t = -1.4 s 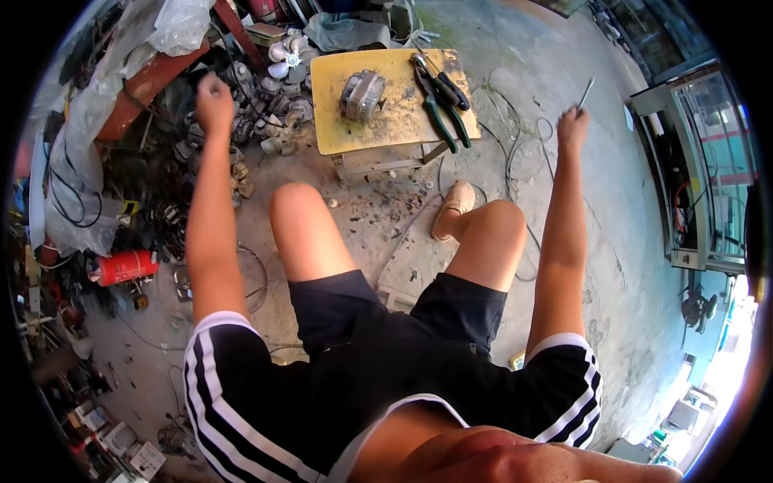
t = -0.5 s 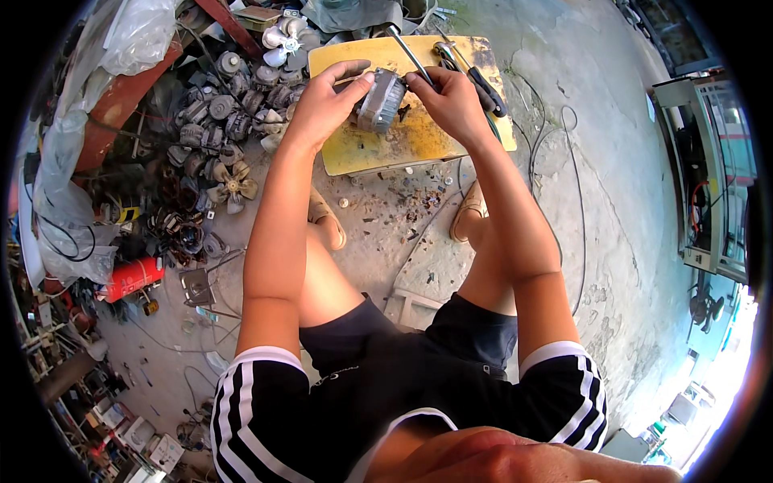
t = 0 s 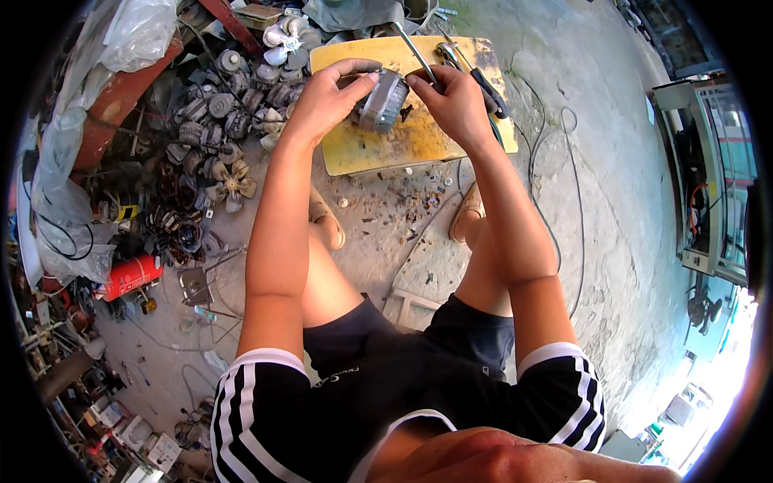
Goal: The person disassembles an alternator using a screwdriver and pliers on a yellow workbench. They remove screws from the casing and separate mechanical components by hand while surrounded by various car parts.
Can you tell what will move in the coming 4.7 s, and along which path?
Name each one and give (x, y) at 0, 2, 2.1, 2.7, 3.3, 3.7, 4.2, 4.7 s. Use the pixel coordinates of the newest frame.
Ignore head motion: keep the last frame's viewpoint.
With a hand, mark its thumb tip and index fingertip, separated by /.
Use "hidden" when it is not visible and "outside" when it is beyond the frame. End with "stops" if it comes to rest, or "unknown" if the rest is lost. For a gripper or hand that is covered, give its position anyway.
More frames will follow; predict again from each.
red-handled socket screwdriver: (434, 80) (435, 79) (435, 79) (428, 85) (444, 75) (458, 77) (460, 84) (467, 78)
long thin metal bolt: (355, 75) (356, 76) (356, 76) (374, 66) (393, 57) (421, 66) (433, 80) (443, 92)
left hand: (377, 77)/(378, 68) (374, 80)/(373, 71) (374, 81)/(371, 73) (361, 79)/(359, 78) (384, 65)/(372, 59) (411, 82)/(400, 69) (376, 66)/(363, 58) (387, 135)/(379, 67)
right hand: (409, 78)/(415, 81) (409, 80)/(412, 82) (409, 79)/(412, 81) (411, 89)/(404, 78) (411, 68)/(413, 66) (426, 73)/(425, 76) (443, 95)/(456, 92) (469, 63)/(446, 70)

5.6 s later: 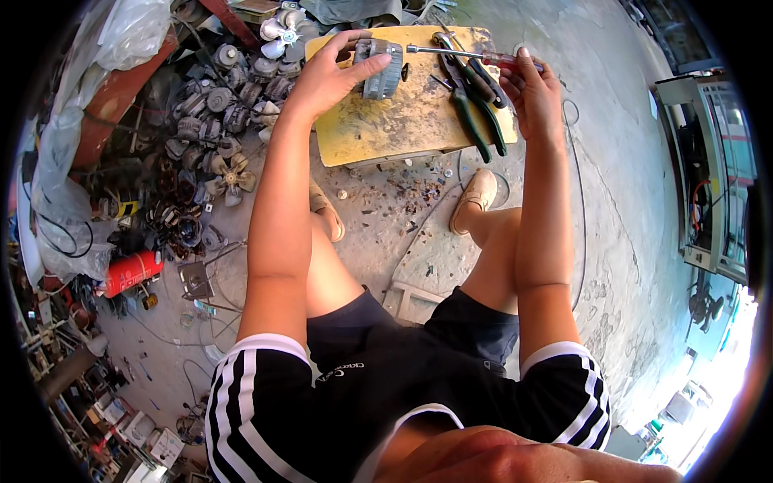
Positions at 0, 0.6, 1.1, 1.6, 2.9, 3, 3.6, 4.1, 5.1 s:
gray metal motor (alternator): (378, 69) (374, 68) (374, 66) (357, 59) (353, 51) (354, 51) (357, 53) (355, 54) (363, 57)
red-handled socket screwdriver: (478, 56) (456, 60) (453, 62) (440, 48) (440, 51) (440, 53) (442, 60) (440, 65) (447, 73)
left hand: (391, 63)/(367, 34) (382, 60)/(358, 34) (398, 85)/(356, 47) (379, 72)/(339, 36) (378, 67)/(338, 31) (379, 68)/(340, 31) (379, 69)/(342, 30) (377, 71)/(343, 32) (381, 77)/(354, 32)
right hand: (522, 49)/(515, 56) (504, 53)/(484, 66) (506, 59)/(490, 79) (499, 52)/(481, 48) (488, 55)/(473, 60) (487, 55)/(472, 62) (482, 58)/(468, 76) (471, 67)/(463, 81) (464, 71)/(454, 83)

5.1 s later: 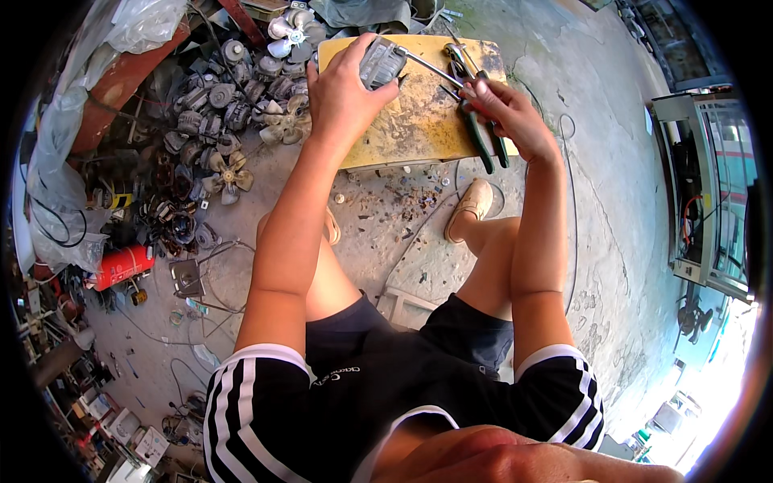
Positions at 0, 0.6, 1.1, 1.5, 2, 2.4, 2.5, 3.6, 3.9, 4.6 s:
right hand: (475, 83)/(463, 94) (474, 92)/(466, 98) (471, 92)/(465, 98) (471, 93)/(471, 101) (470, 95)/(470, 96) (469, 92)/(471, 97) (464, 97)/(469, 97) (463, 99)/(475, 92) (463, 104)/(474, 93) (461, 106)/(470, 99)

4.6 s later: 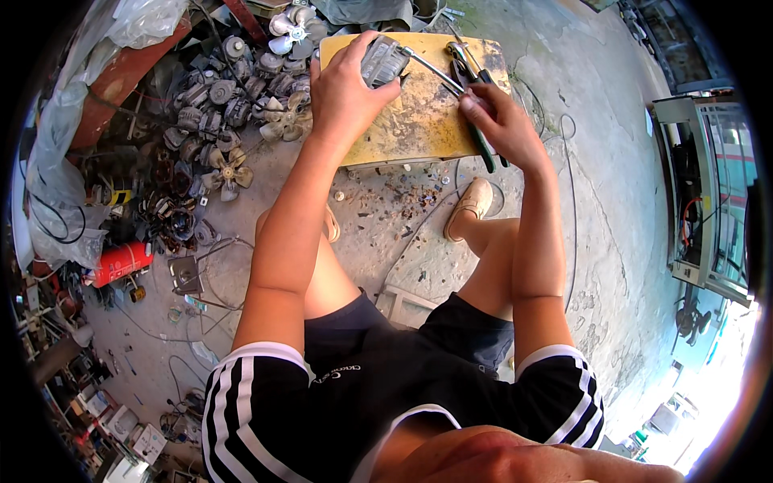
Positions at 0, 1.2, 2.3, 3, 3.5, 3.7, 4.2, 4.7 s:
gray metal motor (alternator): (383, 62) (387, 63) (411, 73) (410, 71) (409, 70) (402, 64) (402, 73) (408, 81)
red-handled socket screwdriver: (459, 88) (467, 85) (471, 75) (457, 79) (459, 77) (459, 75) (436, 82) (452, 84)
left hand: (396, 83)/(373, 35) (395, 82)/(377, 34) (415, 95)/(410, 46) (415, 92)/(410, 44) (414, 90)/(409, 44) (416, 83)/(397, 37) (417, 93)/(386, 49) (400, 73)/(391, 56)
right hand: (463, 104)/(472, 98) (470, 94)/(487, 89) (452, 78)/(443, 62) (448, 79)/(441, 60) (443, 77)/(441, 63) (436, 72)/(434, 59) (410, 83)/(423, 59) (420, 87)/(432, 68)

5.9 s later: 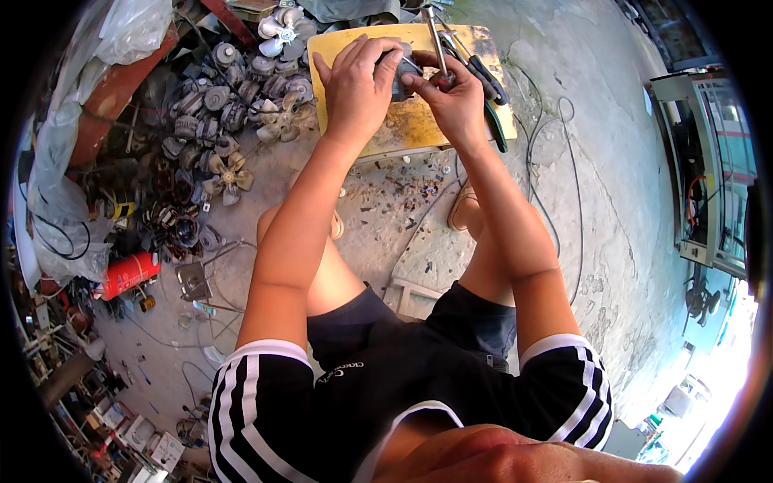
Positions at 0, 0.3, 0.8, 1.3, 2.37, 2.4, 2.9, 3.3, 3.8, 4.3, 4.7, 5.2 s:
gray metal motor (alternator): (399, 72) (398, 74) (398, 73) (394, 72) (394, 73) (391, 73) (390, 70) (387, 69) (391, 67) (389, 63) (395, 56) (398, 44)
red-handled socket screwdriver: (443, 70) (446, 71) (460, 63) (469, 67) (489, 50) (490, 52) (481, 55) (468, 56) (472, 52) (470, 51) (474, 50) (469, 45)
long thin metal bolt: (411, 64) (410, 60) (428, 69) (442, 78) stops
left hand: (399, 55)/(396, 51) (400, 58)/(395, 54) (403, 102)/(404, 45) (396, 100)/(396, 41) (400, 78)/(383, 38) (400, 77)/(382, 38) (402, 74)/(383, 40) (402, 70)/(373, 34) (405, 67)/(377, 37) (401, 56)/(373, 28) (405, 51)/(381, 27) (420, 67)/(381, 23)
right hand: (405, 78)/(412, 61) (415, 71)/(420, 61) (436, 62)/(438, 61) (450, 78)/(465, 79) (542, 46)/(525, 51) (542, 46)/(526, 52) (533, 47)/(515, 57) (523, 48)/(495, 64) (523, 44)/(503, 64) (517, 53)/(504, 50) (528, 51)/(511, 59) (519, 53)/(513, 51)

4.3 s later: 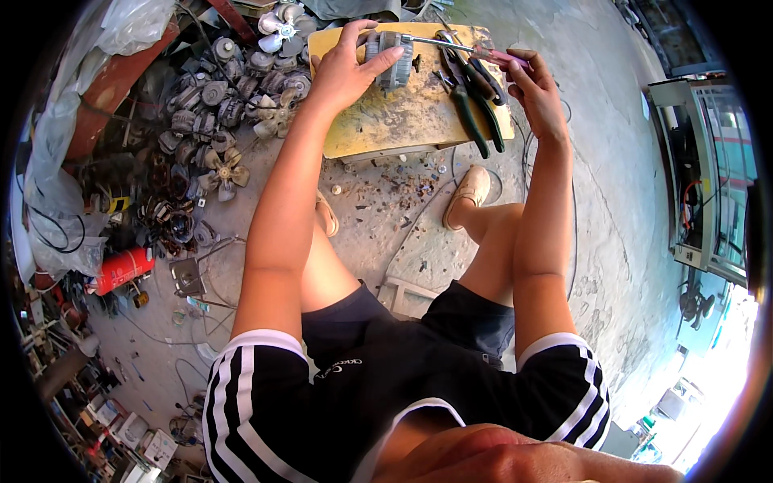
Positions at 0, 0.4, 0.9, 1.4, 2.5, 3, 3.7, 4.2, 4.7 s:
gray metal motor (alternator): (389, 60) (395, 54) (399, 42) (395, 40) (355, 46) (352, 44) (338, 35) (344, 38) (345, 35)
red-handled socket screwdriver: (470, 51) (474, 51) (469, 45) (464, 67) (425, 78) (421, 78) stops
left hand: (401, 54)/(374, 26) (405, 49)/(382, 25) (420, 66)/(383, 21) (407, 58)/(384, 19) (370, 62)/(350, 23) (370, 57)/(346, 24) (360, 47)/(334, 12) (366, 49)/(342, 13) (366, 48)/(343, 11)
right hand: (516, 55)/(503, 51) (527, 53)/(510, 60) (518, 55)/(512, 53) (495, 69)/(480, 91) (442, 77)/(426, 94) (439, 86)/(422, 93) (433, 76)/(415, 76) (438, 77)/(414, 86) (438, 79)/(419, 86)

